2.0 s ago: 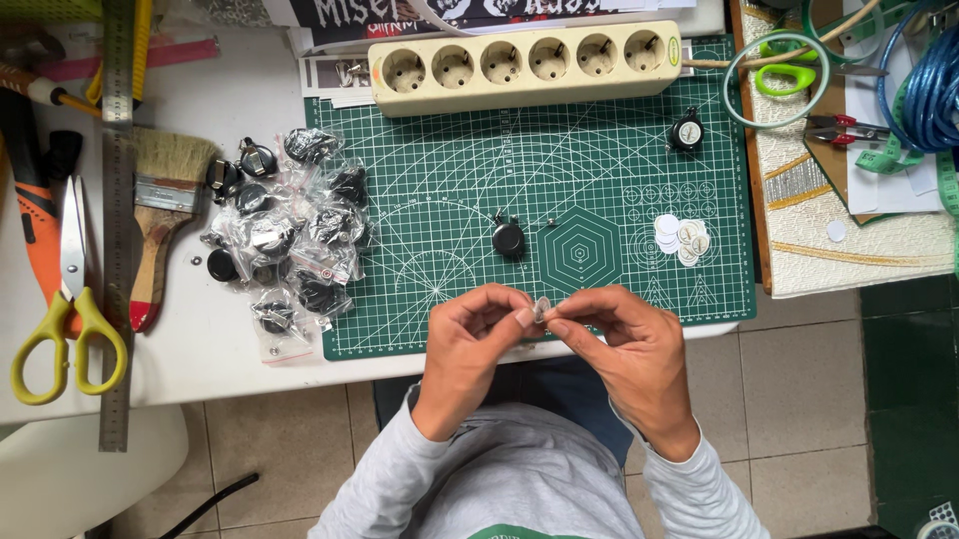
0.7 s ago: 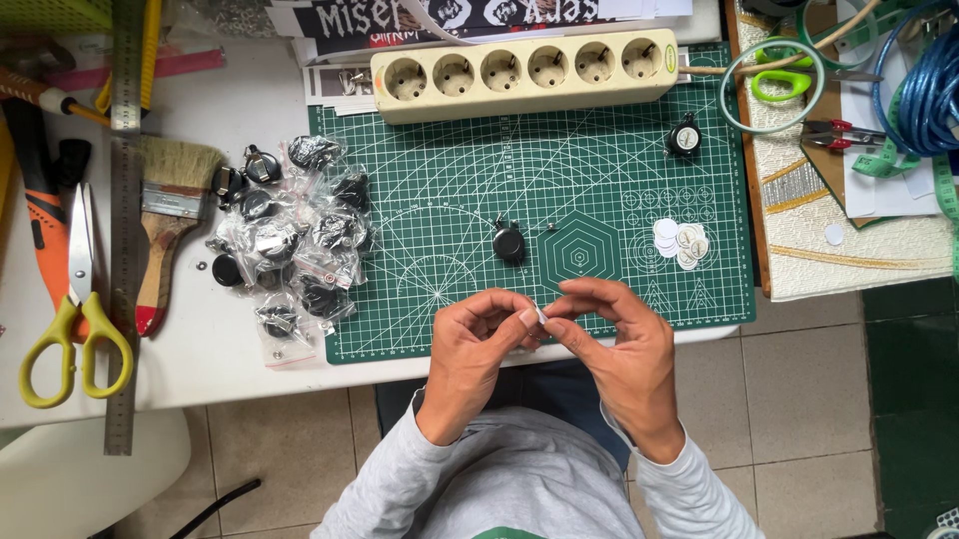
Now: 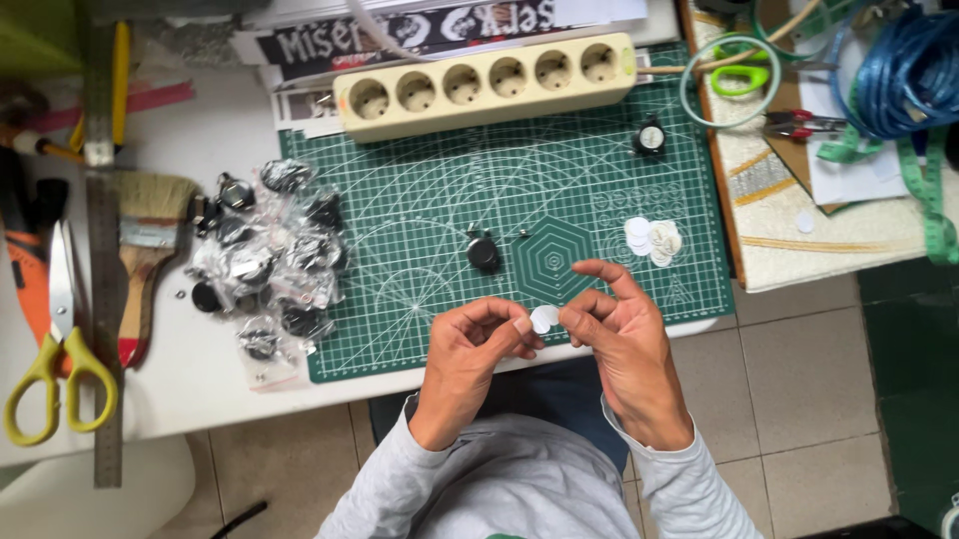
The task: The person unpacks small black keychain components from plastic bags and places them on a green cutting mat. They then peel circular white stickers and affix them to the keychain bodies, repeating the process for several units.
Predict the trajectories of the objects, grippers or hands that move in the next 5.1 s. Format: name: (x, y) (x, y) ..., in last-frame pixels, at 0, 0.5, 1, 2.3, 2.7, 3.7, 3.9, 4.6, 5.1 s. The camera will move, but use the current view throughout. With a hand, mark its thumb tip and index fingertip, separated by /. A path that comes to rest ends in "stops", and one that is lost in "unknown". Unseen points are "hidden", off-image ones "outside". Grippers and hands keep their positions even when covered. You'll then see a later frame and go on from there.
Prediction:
round white printed sticker: (539, 322) (618, 331) (783, 321) (635, 305) (531, 320) (467, 314) (439, 318) (445, 325) (451, 326)
round white sticker backing paper: (548, 314) (668, 322) (746, 355) (828, 233) stops
round black keychain reel: (482, 253) (482, 253) (482, 253) (482, 253) (482, 253) (482, 253) (482, 253) (485, 291) (488, 295)
left hand: (524, 318)/(533, 322) (611, 330)/(607, 328) (774, 314)/(760, 314) (563, 318)/(566, 330) (519, 341)/(517, 330) (458, 327)/(461, 324) (426, 329)/(428, 326) (432, 333)/(433, 331) (439, 334)/(442, 330)
right hand: (564, 314)/(576, 267) (704, 328)/(734, 282) (813, 374)/(851, 340) (651, 314)/(713, 282) (538, 340)/(565, 368) (520, 300)/(523, 282) (484, 290)/(486, 251) (473, 303)/(488, 267) (475, 313)/(491, 269)

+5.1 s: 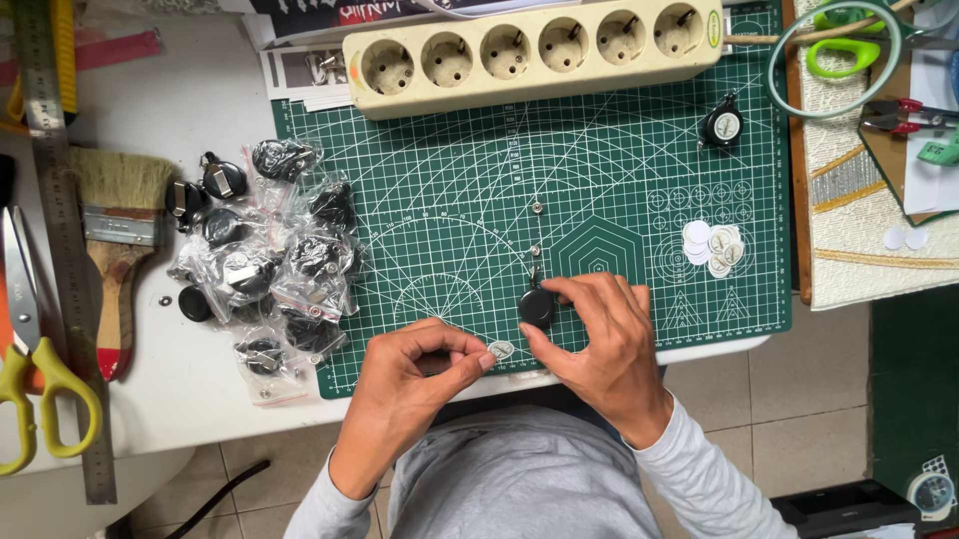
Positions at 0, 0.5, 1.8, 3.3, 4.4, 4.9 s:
round white printed sticker: (501, 350) (506, 353) (533, 348) (537, 316) stops
left hand: (487, 360)/(488, 353) (491, 362)/(491, 354) (514, 353)/(505, 348) (524, 325)/(511, 293) (524, 321)/(515, 303) (524, 325)/(518, 305)
right hand: (524, 332)/(547, 285) (527, 333)/(548, 292) (547, 350)/(561, 304) (554, 314)/(583, 284) stops

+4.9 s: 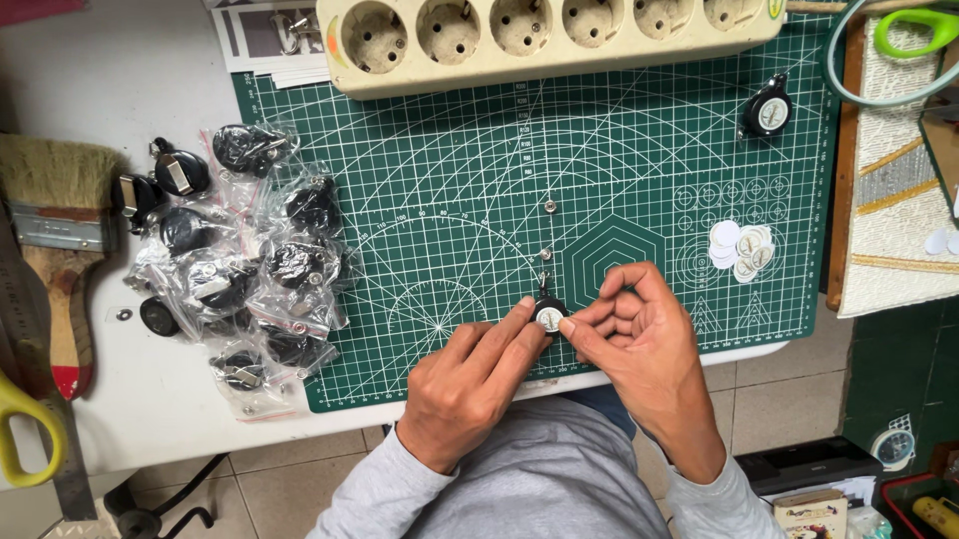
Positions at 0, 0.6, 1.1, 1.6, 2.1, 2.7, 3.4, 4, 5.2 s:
right hand: (569, 320)/(598, 293) (569, 320)/(599, 295) (568, 321)/(596, 296) (566, 321)/(595, 294) (569, 321)/(597, 294) (566, 329)/(568, 284) (565, 306)/(557, 294) (564, 318)/(559, 288) (554, 302)/(562, 302)

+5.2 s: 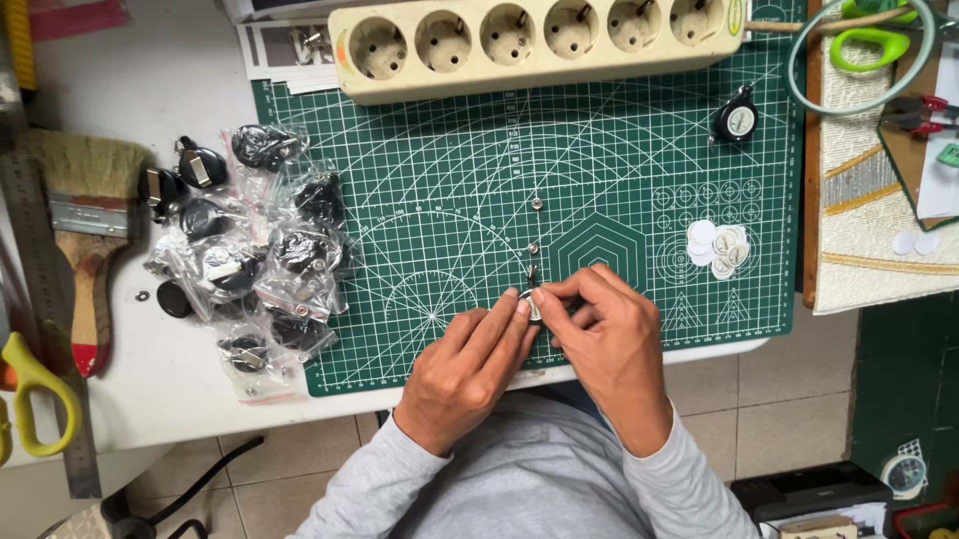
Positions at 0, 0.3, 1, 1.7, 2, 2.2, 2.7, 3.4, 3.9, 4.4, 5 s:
round white printed sticker: (532, 305) (534, 307) (533, 308) (528, 309) (533, 309) (532, 307) (533, 307) (539, 308) (546, 293) stops
round black keychain reel: (533, 304) (534, 304) (533, 306) (530, 306) (531, 308) (532, 306) (533, 305) (540, 306) (547, 290) stops
left hand: (526, 328)/(519, 301) (527, 327)/(521, 297) (524, 330)/(513, 292) (524, 331)/(513, 292) (526, 330)/(515, 291) (525, 329)/(514, 290) (527, 330)/(517, 291) (539, 329)/(526, 291) (536, 301)/(536, 267) (532, 299)/(539, 265) (541, 295)/(547, 272)
right hand: (540, 296)/(548, 297) (542, 304)/(545, 291) (541, 319)/(542, 289) (531, 301)/(547, 295) (541, 301)/(543, 293) (544, 314)/(542, 290) (538, 318)/(544, 290) (552, 328)/(551, 293) (575, 303)/(560, 276) (573, 292)/(560, 271) (572, 294)/(560, 275)

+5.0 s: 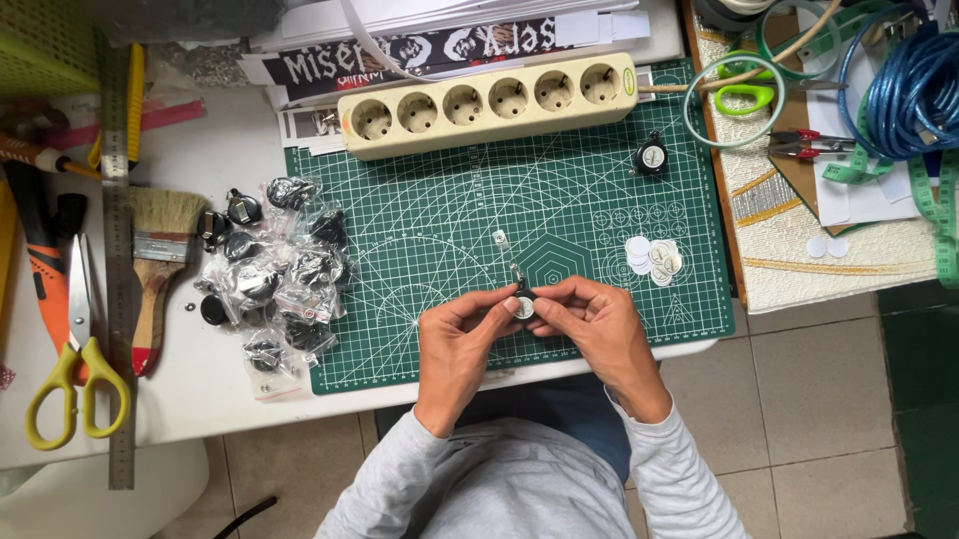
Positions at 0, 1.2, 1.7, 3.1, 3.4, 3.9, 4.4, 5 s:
round white printed sticker: (523, 307) (531, 291) (501, 287) (511, 284) (512, 286) (521, 288) (528, 305) (511, 265)
round black keychain reel: (523, 305) (531, 288) (506, 287) (511, 281) (512, 283) (522, 285) (529, 302) (514, 262)
round black keychain reel with white label: (650, 157) (650, 157) (650, 157) (650, 157) (650, 157) (650, 157) (650, 157) (681, 135)
left hand: (511, 303)/(517, 287) (519, 295)/(524, 262) (490, 277)/(512, 260) (497, 286)/(505, 253) (504, 291)/(507, 256) (520, 304)/(513, 261) (517, 306)/(519, 274) (503, 260)/(501, 235)
right hand: (540, 305)/(531, 294) (551, 288)/(543, 275) (552, 281)/(532, 272) (526, 284)/(517, 262) (526, 293)/(519, 267) (533, 298)/(528, 273) (548, 308)/(534, 284) (667, 147)/(697, 111)

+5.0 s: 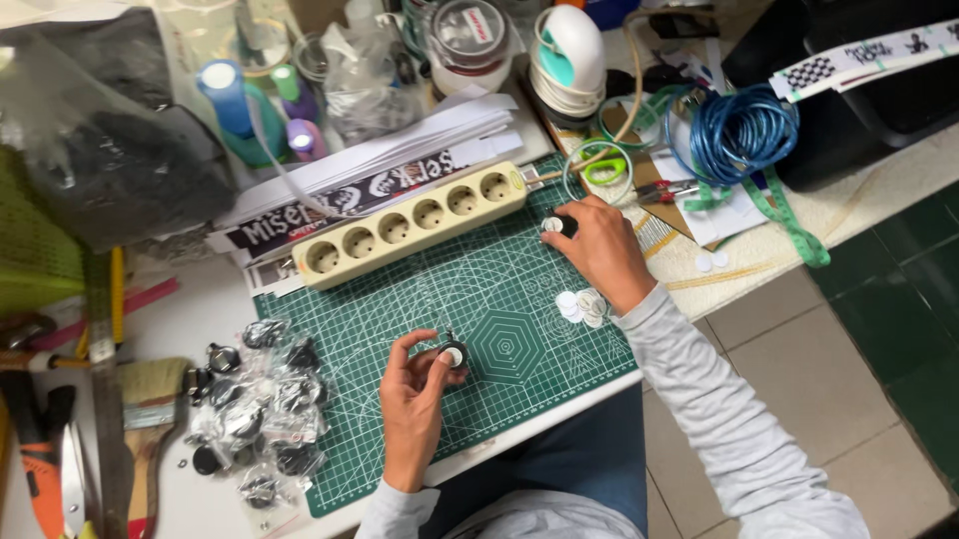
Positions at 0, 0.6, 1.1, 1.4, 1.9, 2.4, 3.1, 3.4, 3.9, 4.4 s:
round black keychain reel: (454, 355) (467, 340) (483, 337) hidden hidden hidden hidden hidden hidden hidden
round black keychain reel with white label: (557, 226) (515, 324) (501, 338) (501, 336) (500, 336) (497, 335) (492, 336) stops
left hand: (444, 355)/(438, 336) (473, 349)/(474, 330) (483, 351)/(482, 332) (482, 347)/(481, 328) (480, 348)/(480, 328) stops
right hand: (545, 237)/(557, 208) (510, 346)/(508, 307) (510, 338)/(499, 321) (512, 339)/(497, 317) (510, 346)/(498, 317) (508, 344)/(496, 317) (506, 338)/(492, 317) (508, 336)/(495, 315) (505, 347)/(495, 316) (503, 350)/(494, 317)

